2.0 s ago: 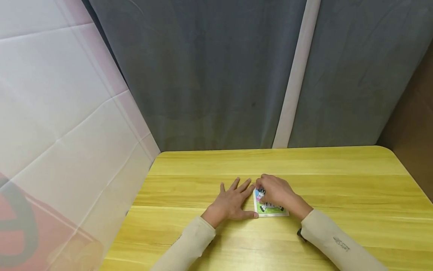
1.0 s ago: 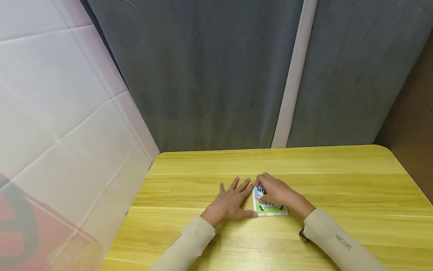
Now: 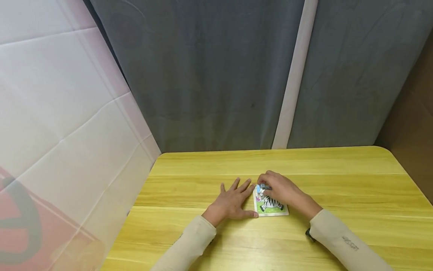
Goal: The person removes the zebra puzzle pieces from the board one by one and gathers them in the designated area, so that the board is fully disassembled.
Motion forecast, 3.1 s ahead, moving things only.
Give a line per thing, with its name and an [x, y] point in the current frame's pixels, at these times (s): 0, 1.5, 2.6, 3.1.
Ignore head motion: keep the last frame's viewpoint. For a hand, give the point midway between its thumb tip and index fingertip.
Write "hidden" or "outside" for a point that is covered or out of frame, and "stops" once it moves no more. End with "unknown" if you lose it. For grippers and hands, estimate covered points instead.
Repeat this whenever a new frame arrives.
blue sky corner puzzle piece: [261, 188] [292, 191] hidden hidden
right hand: [251, 188] [277, 190] [256, 192] [256, 193]

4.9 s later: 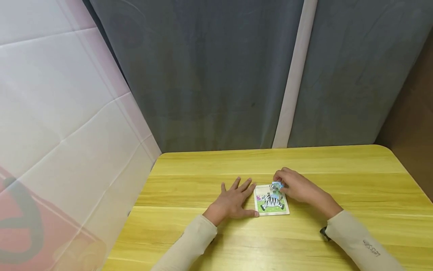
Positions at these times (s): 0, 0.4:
zebra mane puzzle piece: [276, 186] [298, 185]
right hand: [267, 186] [287, 186]

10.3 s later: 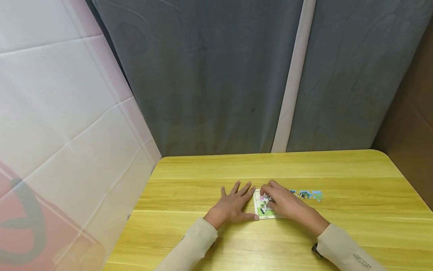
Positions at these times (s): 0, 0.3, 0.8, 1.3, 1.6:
pink and white puzzle piece: hidden [277, 198] [295, 202] [296, 204] hidden

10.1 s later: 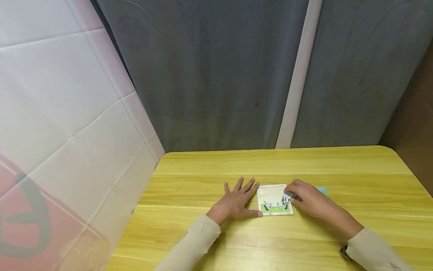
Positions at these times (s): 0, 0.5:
zebra tail puzzle piece: [288, 197] [312, 196]
right hand: [277, 196] [299, 197]

